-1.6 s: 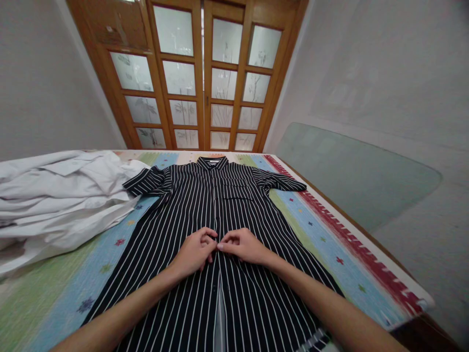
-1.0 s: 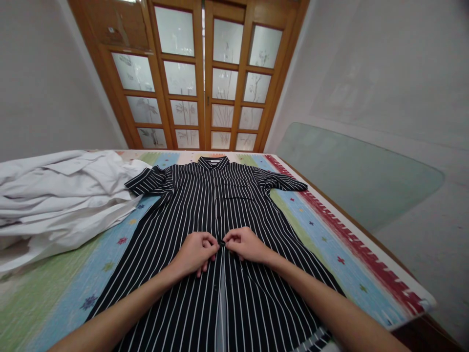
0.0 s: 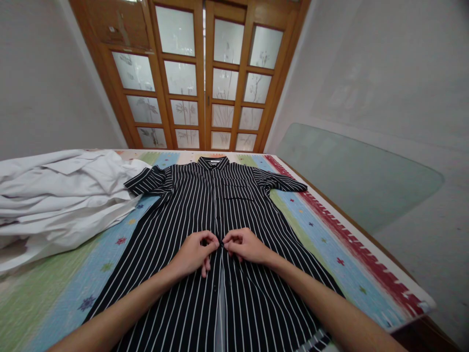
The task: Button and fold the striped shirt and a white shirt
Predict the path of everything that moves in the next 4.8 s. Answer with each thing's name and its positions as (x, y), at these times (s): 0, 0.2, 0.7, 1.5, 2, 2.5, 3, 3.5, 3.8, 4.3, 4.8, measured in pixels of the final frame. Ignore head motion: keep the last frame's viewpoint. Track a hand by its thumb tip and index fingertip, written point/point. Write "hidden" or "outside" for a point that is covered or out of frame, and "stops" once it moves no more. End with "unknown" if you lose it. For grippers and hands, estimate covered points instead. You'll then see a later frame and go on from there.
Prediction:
left hand: (221, 243)/(219, 246) (221, 242)/(219, 245) (223, 244)/(219, 243) (225, 238)/(218, 250) (220, 243)/(218, 249) (217, 247)/(214, 253) (216, 247)/(216, 253) (211, 282)/(211, 282) (215, 292)/(215, 292) (216, 292)/(217, 294) (217, 283)/(216, 284)
right hand: (225, 247)/(223, 248) (223, 246)/(222, 250) (220, 246)/(223, 249) (230, 243)/(222, 249) (225, 247)/(221, 249) (221, 250)/(222, 249) (222, 248)/(220, 250) (225, 285)/(224, 279) (222, 281)/(233, 281) (223, 284)/(227, 275) (231, 281)/(220, 276)

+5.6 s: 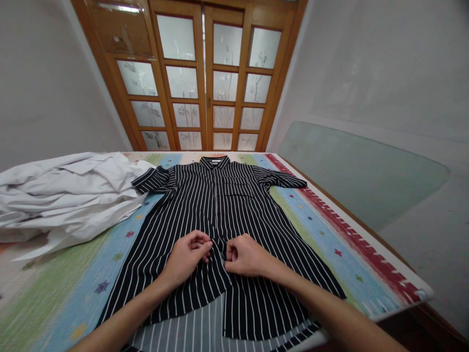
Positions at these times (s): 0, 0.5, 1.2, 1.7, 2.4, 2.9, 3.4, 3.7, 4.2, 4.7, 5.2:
left hand: (213, 243)/(210, 243) (218, 255)/(220, 256) (221, 259)/(220, 257) (221, 259)/(220, 258) (221, 257)/(219, 258) (221, 254)/(219, 251) (216, 253)/(215, 254) (216, 254)/(213, 251) (219, 252)/(216, 252) (216, 250)/(216, 251) (219, 255)/(213, 253)
right hand: (229, 264)/(230, 265) (225, 250)/(228, 249) (222, 249)/(222, 248) (223, 258)/(226, 249) (221, 257)/(224, 248) (218, 252)/(222, 250) (217, 254)/(220, 251) (217, 256)/(218, 253) (219, 254)/(218, 255) stops

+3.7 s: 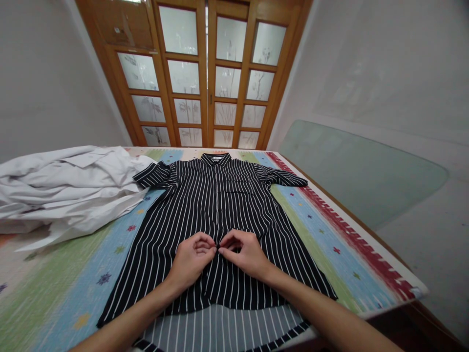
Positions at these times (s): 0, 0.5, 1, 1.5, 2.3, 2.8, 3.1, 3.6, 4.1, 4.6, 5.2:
left hand: (217, 249)/(214, 246) (221, 247)/(218, 247) (218, 245)/(217, 246) (220, 250)/(214, 248) (192, 300)/(193, 286) (166, 321)/(179, 318) unknown
right hand: (219, 251)/(220, 248) (220, 250)/(219, 250) (219, 252)/(220, 251) (221, 249)/(221, 252) (261, 303)/(259, 283) (299, 308)/(291, 313) (314, 318)/(310, 323) (230, 350)/(238, 325) (238, 342)/(244, 337) (228, 336)/(236, 333) (233, 281)/(230, 265)

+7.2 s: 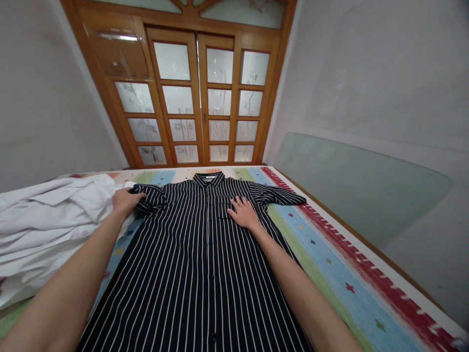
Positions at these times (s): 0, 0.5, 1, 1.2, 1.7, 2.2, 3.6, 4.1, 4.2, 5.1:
left hand: (145, 193)/(139, 193) (122, 186)/(119, 184) (143, 175)/(138, 170) (182, 192)/(187, 187) (186, 212)/(192, 206) (191, 200)/(188, 194) (180, 201)/(172, 203) (177, 206)/(170, 200) (179, 206)/(176, 203) (197, 210)/(197, 203)

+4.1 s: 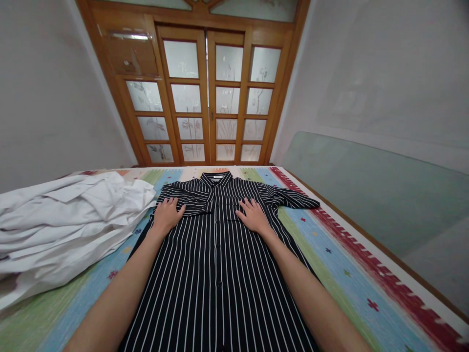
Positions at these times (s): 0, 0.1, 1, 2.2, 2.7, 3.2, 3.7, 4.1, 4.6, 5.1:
left hand: (184, 206)/(177, 199) (186, 206)/(184, 202) (204, 211)/(204, 203) (207, 214)/(205, 205) (209, 216)/(209, 208) (208, 216)/(208, 207) unknown
right hand: (236, 212)/(239, 202) (237, 211)/(240, 202) (251, 207)/(256, 201) (262, 208)/(266, 208) (263, 204)/(272, 203) (290, 199)/(301, 197) (280, 192)/(284, 193) (268, 185)/(268, 185) (253, 205)/(250, 193) (238, 194)/(239, 188)

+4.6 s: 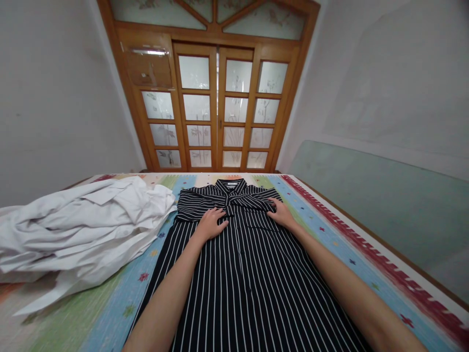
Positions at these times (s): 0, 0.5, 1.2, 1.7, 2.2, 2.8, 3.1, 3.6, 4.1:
black shirt with white stripes: (241, 257) (241, 258) (241, 255) (240, 254) (240, 254) (238, 249) (238, 248) (238, 248) (240, 255)
right hand: (270, 212)/(266, 200) (256, 201)/(256, 194) (249, 205)/(249, 200) (262, 201)/(264, 196) (267, 199)/(270, 194) (263, 194)/(263, 193) (267, 193)/(267, 193) (270, 193)/(271, 192) (268, 198)/(271, 197)

